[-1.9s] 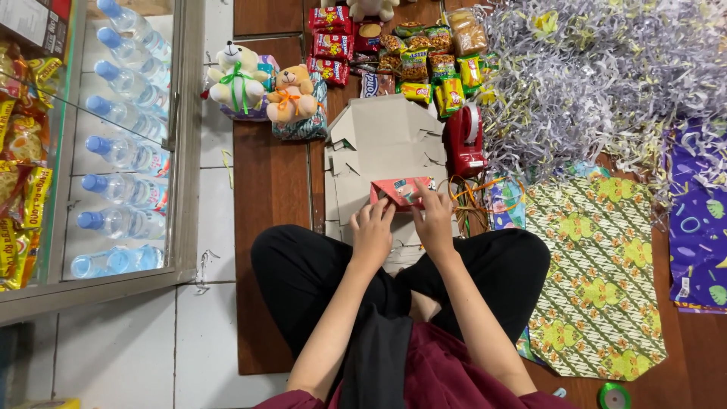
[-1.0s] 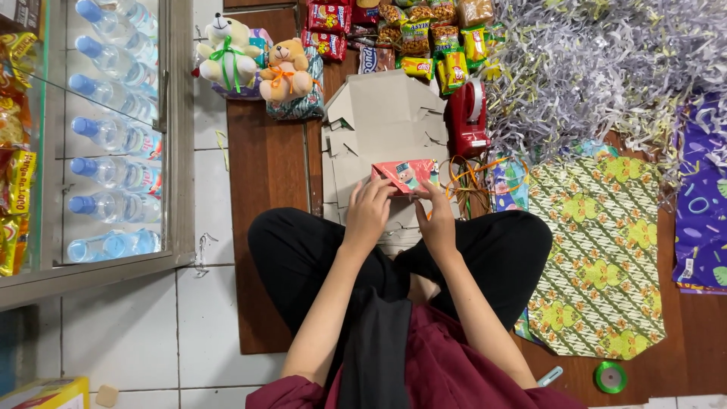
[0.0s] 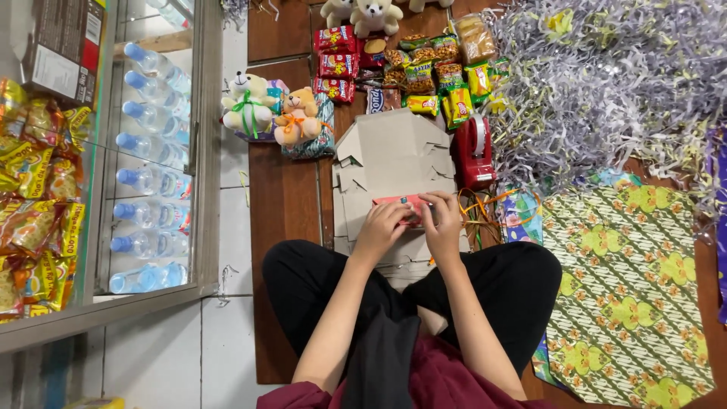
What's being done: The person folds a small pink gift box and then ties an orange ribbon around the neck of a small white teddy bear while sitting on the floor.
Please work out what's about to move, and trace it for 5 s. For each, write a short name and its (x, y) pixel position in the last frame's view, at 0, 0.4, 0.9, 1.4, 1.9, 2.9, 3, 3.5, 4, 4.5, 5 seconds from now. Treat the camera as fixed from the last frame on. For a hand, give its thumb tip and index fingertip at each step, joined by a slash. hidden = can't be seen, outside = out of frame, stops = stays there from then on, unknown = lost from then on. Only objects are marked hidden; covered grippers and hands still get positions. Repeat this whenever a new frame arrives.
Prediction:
left hand: (409, 226)/(411, 214) (411, 231)/(408, 226) (394, 244)/(408, 226) (395, 254)/(399, 222) (385, 259)/(396, 225) (399, 240)/(399, 222) (400, 234)/(400, 222) (407, 233)/(406, 234) (407, 234)/(408, 232) (391, 246)/(405, 235) (388, 247)/(405, 236)
right hand: (423, 203)/(421, 195) (426, 224)/(426, 224) (415, 242)/(413, 228) (413, 243)/(411, 229) (415, 248)/(412, 230) (416, 226)/(416, 203) (415, 226)/(415, 205) (413, 230)/(419, 214) (420, 238)/(427, 211) (433, 232)/(428, 229) (414, 239)/(410, 236)

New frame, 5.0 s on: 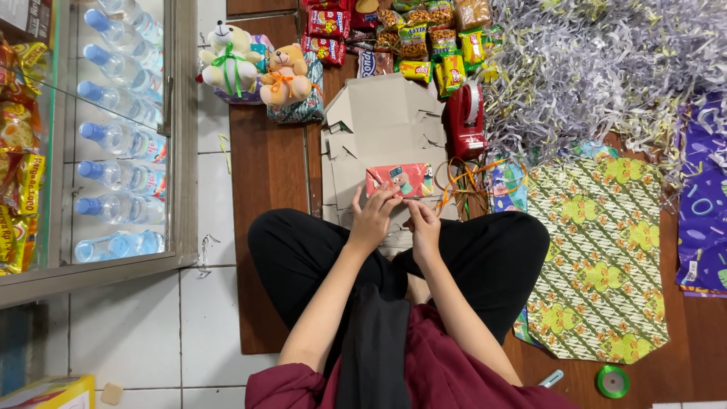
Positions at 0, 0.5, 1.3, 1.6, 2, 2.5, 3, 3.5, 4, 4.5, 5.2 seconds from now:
right hand: (411, 201)/(406, 199) (407, 200)/(404, 197) (407, 201)/(402, 199) (407, 194)/(401, 199) (406, 193)/(403, 204) (417, 192)/(406, 199) (419, 197)/(403, 198) (416, 201)/(403, 200) (406, 198)/(405, 200) (405, 195)/(408, 196) (408, 199)/(437, 195)

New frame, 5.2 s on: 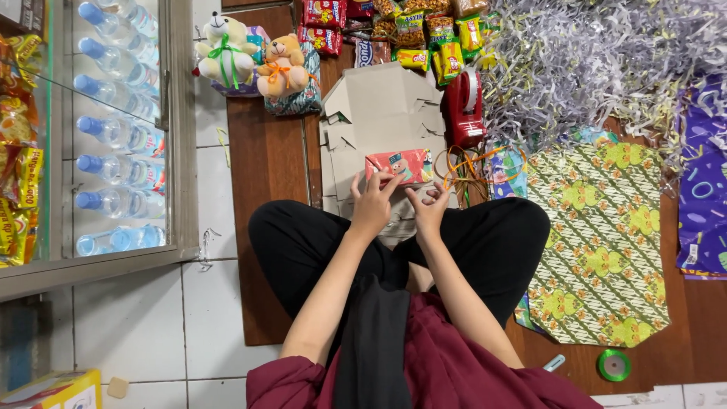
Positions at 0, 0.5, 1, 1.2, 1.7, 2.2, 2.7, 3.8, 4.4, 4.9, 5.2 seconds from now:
pink wrapped gift box: (399, 167) (397, 165) (395, 147) (391, 166) (392, 169) (398, 164) (408, 157) (390, 164) stops
left hand: (382, 199)/(403, 175) (371, 178)/(357, 157) (368, 188)/(367, 160) (359, 208)/(357, 189) (369, 206)/(362, 173) (371, 198)/(369, 173) (374, 188)/(369, 175) (385, 196)/(360, 168) (385, 196)/(362, 170) (384, 197)/(363, 172) (385, 197)/(360, 177)
right hand: (408, 188)/(437, 184) (440, 169)/(440, 159) (430, 161)/(430, 152) (427, 185)/(424, 177) (411, 185)/(414, 178) (413, 184)/(423, 172) (394, 195)/(397, 164) (400, 195)/(416, 177) stops

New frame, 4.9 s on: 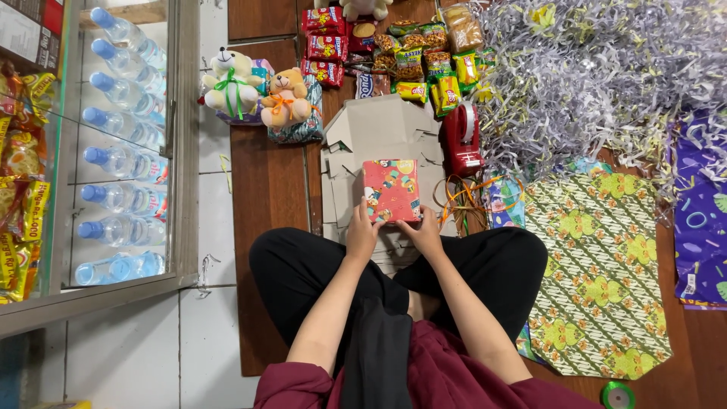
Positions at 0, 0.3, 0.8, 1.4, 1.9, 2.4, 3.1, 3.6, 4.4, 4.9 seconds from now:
small white teddy bear: (365, 8) (365, 8) (365, 8) (365, 8) (365, 8) (365, 8) (365, 8) outside (371, 9) outside
left hand: (385, 223)/(364, 197) (385, 222)/(361, 203) (375, 219)/(366, 205) (373, 231)/(382, 201) (373, 232)/(380, 201) (368, 188)/(373, 164) (363, 35)/(366, 2) (371, 8)/outside (368, 23)/(367, 2) outside
right hand: (395, 223)/(418, 209) (396, 222)/(418, 208) (410, 212)/(425, 202) (409, 215)/(422, 193) (409, 218)/(421, 193) (425, 179)/(426, 158) (382, 52)/(377, 30) (380, 92)/(378, 78) (369, 15)/outside (411, 3)/outside

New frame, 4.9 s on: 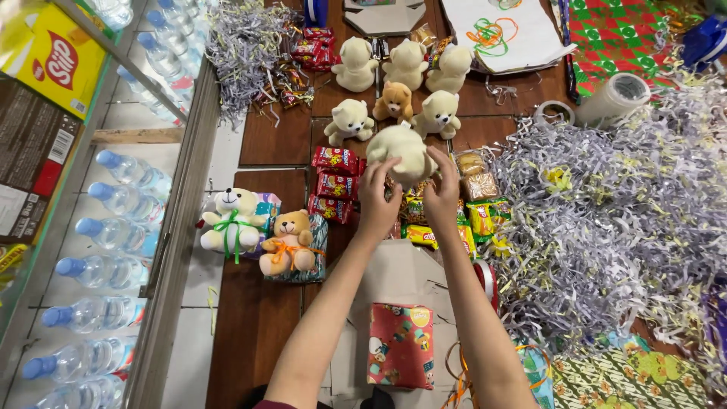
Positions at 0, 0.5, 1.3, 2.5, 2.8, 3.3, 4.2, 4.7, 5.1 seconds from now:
small white teddy bear: (400, 156) (402, 354) (410, 359) (406, 373) stops
orange ribbon: (460, 386) (460, 386) (460, 386) (460, 386) (460, 386) (468, 399) outside outside outside
left hand: (398, 185)/(399, 159) (370, 335)/(369, 334) (379, 401)/(363, 365) outside/(370, 382) (354, 398)/(360, 378) outside/(354, 399) outside outside outside
right hand: (431, 190)/(428, 147) (440, 383)/(444, 348) (442, 403)/(440, 382) outside/(445, 383) (458, 400)/(451, 380) (456, 401)/(453, 390) outside outside (427, 408)/(425, 404)

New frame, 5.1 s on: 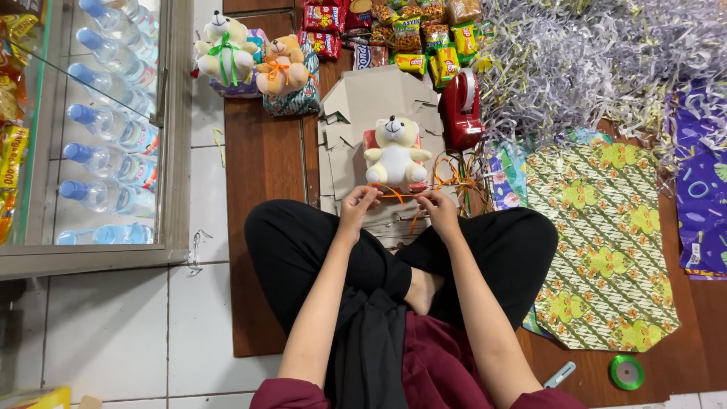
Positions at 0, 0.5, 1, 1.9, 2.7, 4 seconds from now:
left hand: (375, 189)/(378, 193) (355, 189)/(348, 189) (402, 218)/(395, 208) (372, 196)/(371, 195) (407, 217)/(403, 204) (385, 196)/(380, 198)
right hand: (418, 198)/(416, 195) (414, 194)/(413, 195) (401, 205)/(402, 207) (414, 197)/(416, 192) (404, 205)/(405, 204) (439, 194)/(433, 187)

